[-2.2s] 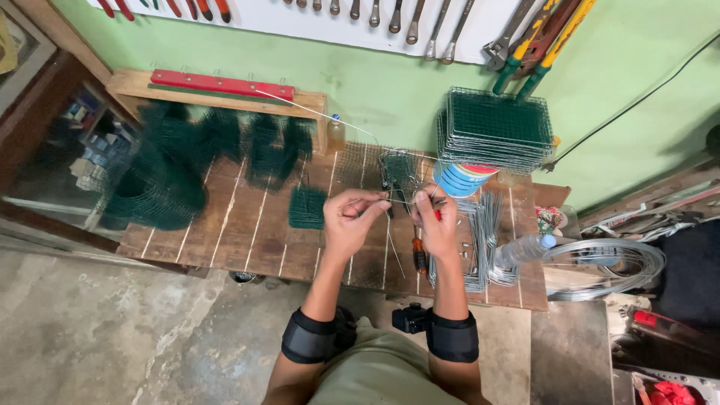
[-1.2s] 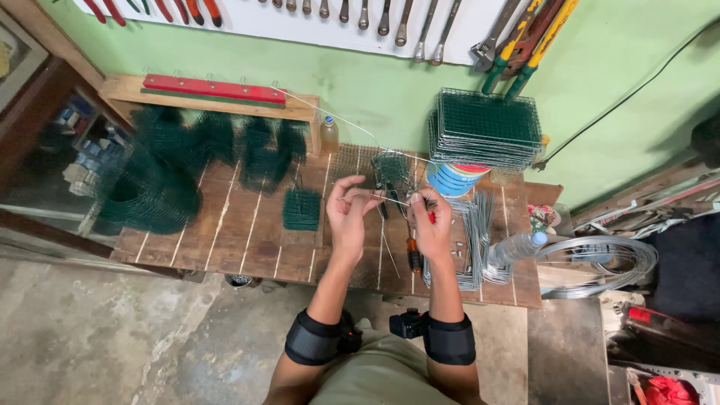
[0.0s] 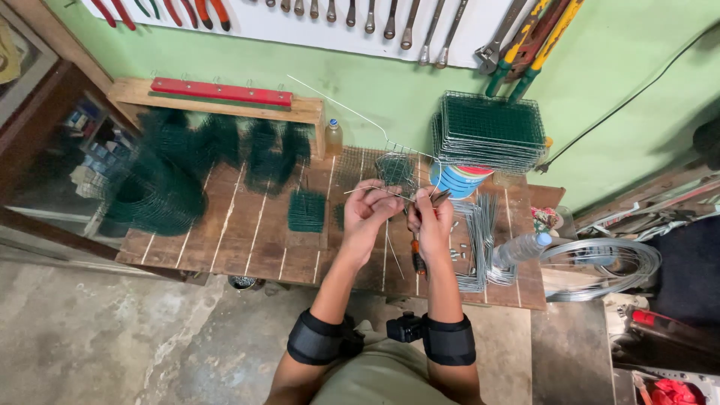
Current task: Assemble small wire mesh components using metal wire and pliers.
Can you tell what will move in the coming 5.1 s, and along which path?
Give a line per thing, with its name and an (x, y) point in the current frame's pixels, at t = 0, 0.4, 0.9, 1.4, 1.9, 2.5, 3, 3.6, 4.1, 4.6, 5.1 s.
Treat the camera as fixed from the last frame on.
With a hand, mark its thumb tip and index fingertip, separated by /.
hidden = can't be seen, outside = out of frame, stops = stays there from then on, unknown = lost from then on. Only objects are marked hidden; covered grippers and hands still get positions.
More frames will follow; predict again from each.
long bent silver wire: (396, 146) (389, 152) (390, 155) (387, 155) (385, 152) (380, 156) (379, 159) (381, 157) (365, 162) (358, 166) (371, 156)
red-handled needle-nose pliers: (433, 205) (426, 211) (411, 216) (408, 216) (416, 215) (415, 219) (403, 219) (406, 217) (400, 219) (400, 220) (403, 215)
left hand: (392, 204)/(383, 182) (389, 209)/(381, 192) (377, 201)/(367, 191) (372, 198)/(364, 186) (376, 204)/(369, 190) (383, 217)/(370, 196) (376, 207)/(358, 192) (376, 207)/(358, 189) (370, 210)/(358, 196) (370, 209)/(355, 206) (370, 207)/(360, 195)
right hand: (421, 191)/(419, 201) (412, 197)/(412, 211) (395, 202)/(395, 209) (392, 201)/(393, 211) (400, 198)/(398, 211) (399, 202)/(401, 215) (387, 206)/(389, 211) (389, 203)/(390, 212) (381, 208)/(384, 217) (382, 210)/(385, 216) (386, 202)/(388, 210)

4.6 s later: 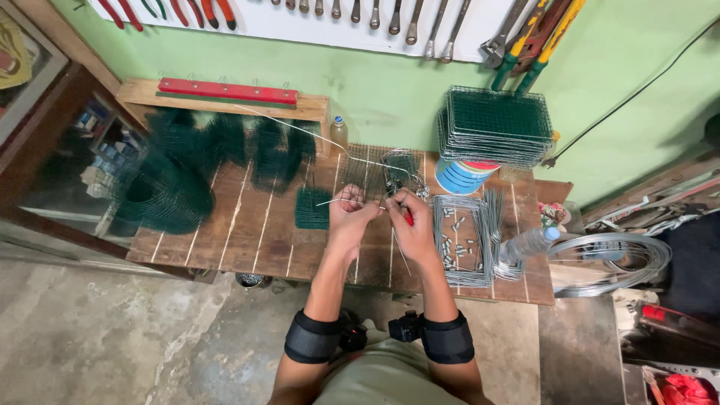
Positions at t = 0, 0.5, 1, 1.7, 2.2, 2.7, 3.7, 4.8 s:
long bent silver wire: (366, 161) (378, 151) (365, 169) (363, 179) (342, 178) (339, 179) (349, 206) (365, 198)
red-handled needle-nose pliers: (407, 215) (406, 212) (405, 208) (399, 206) (392, 212) (404, 235) (399, 249) (399, 249)
screwdriver with orange and black handle: hidden hidden hidden (420, 254) (420, 254) (424, 248) (427, 241) (438, 222)
left hand: (378, 204)/(363, 201) (377, 202)/(368, 190) (366, 191)/(361, 178) (358, 186)/(355, 167) (334, 182)/(336, 172) (337, 183)/(340, 174) (350, 188)/(352, 173) (368, 190)/(373, 179)
right hand: (389, 204)/(392, 210) (393, 197)/(395, 205) (395, 194)/(400, 205) (389, 200)/(390, 208) (392, 224)/(393, 204) (405, 238)/(413, 227) (416, 252)/(432, 239) (445, 227)/(436, 230)

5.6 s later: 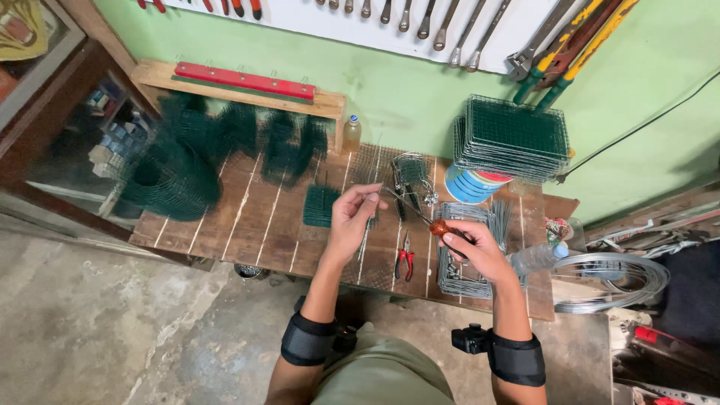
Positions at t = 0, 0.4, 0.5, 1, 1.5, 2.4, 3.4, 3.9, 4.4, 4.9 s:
screwdriver with orange and black handle: (440, 228) (439, 227) (439, 226) (442, 223) (444, 233) (446, 224) (437, 234) (443, 229) (438, 226) (440, 211)
right hand: (445, 237)/(434, 231) (444, 237)/(434, 224) (444, 238)/(436, 223) (449, 236)/(436, 213) (458, 234)/(426, 214) (451, 232)/(433, 212) (442, 241)/(416, 216) (445, 239)/(424, 214) stops

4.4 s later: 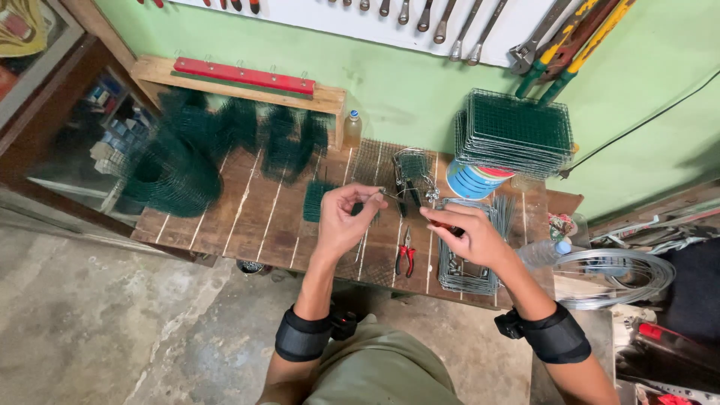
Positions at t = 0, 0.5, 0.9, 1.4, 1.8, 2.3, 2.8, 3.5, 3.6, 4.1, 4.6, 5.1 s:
long bent silver wire: (368, 214) (369, 209) (370, 208) (369, 209) (370, 204) (366, 201) (371, 205) (362, 210) (353, 208) (328, 210) (336, 206) (335, 204)
screwdriver with orange and black handle: (436, 223) (441, 206) hidden (428, 205) (437, 195) (403, 207) (418, 189) (416, 206) (409, 212) (405, 215) (396, 201) (400, 204)
left hand: (378, 197)/(381, 192) (379, 196)/(381, 191) (379, 201)/(382, 189) (378, 199)/(382, 192) (378, 188)/(382, 183) (374, 186)/(378, 180) (386, 196)/(387, 184) (392, 208)/(395, 185) (394, 210)/(396, 188) (393, 208)/(377, 176) (397, 213)/(387, 180) (396, 218)/(387, 196)
right hand: (434, 229)/(422, 207) (436, 223)/(422, 205) (438, 241)/(420, 214) (439, 235)/(426, 209) (448, 212)/(424, 195) (431, 231)/(415, 205) (431, 222)/(424, 201) (428, 209)/(428, 188) (426, 213)/(424, 192) (426, 214)/(427, 207) (402, 208)/(401, 204) (402, 209)/(399, 207)

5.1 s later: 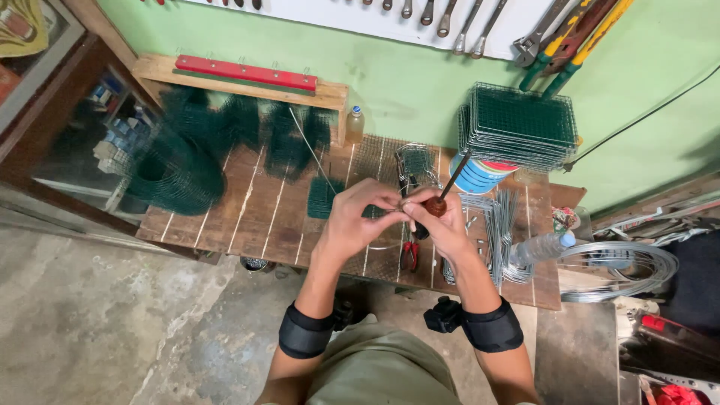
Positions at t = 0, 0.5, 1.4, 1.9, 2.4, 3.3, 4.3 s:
long bent silver wire: (343, 202) (351, 199) (336, 185) (337, 179) (327, 155) (308, 163) (311, 164)
red-handled needle-nose pliers: (411, 250) (411, 250) (411, 250) (417, 223) (237, 23) outside hidden
screwdriver with orange and black handle: (436, 205) (416, 190) (432, 227) (409, 224) stops
left hand: (405, 216)/(396, 194) (374, 201)/(369, 181) (360, 195)/(354, 176) (365, 196)/(354, 168) (357, 178)/(344, 147) (338, 181)/(327, 150) (335, 181)/(328, 152)
right hand: (410, 206)/(407, 205) (409, 187)/(405, 182) (402, 247)/(421, 241) (412, 238)/(424, 234) (402, 202)/(394, 175) (381, 197)/(377, 170) (373, 204)/(372, 192)

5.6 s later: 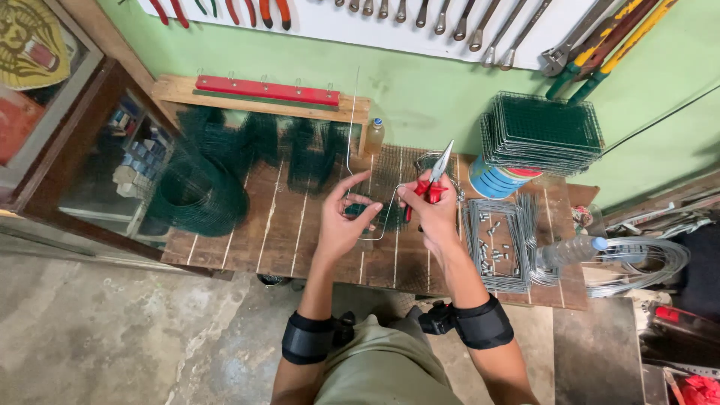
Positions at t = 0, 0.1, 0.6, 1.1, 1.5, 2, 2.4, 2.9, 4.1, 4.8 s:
red-handled needle-nose pliers: (429, 188) (430, 189) (430, 190) (437, 188) (437, 183) (420, 214) (426, 239) (426, 248) stops
screwdriver with orange and black handle: (462, 245) (462, 245) (462, 245) (462, 245) (462, 245) (462, 245) (462, 245) (460, 237) (478, 179) (465, 180)
left hand: (379, 208)/(368, 174) (380, 208)/(368, 174) (377, 205)/(351, 164) (375, 202)/(347, 160) (370, 197)/(360, 168) (352, 192)/(347, 172) (353, 191)/(350, 174) (352, 188)/(339, 167) (357, 182)/(347, 163) (364, 188)/(355, 166)
right hand: (403, 192)/(420, 180) (404, 192)/(421, 180) (409, 190)/(419, 181) (410, 191)/(420, 182) (410, 194)/(420, 184) (414, 220)/(410, 219) (414, 250)/(420, 237) (434, 259)/(445, 244) (452, 218)/(448, 207) (430, 211)/(429, 192)

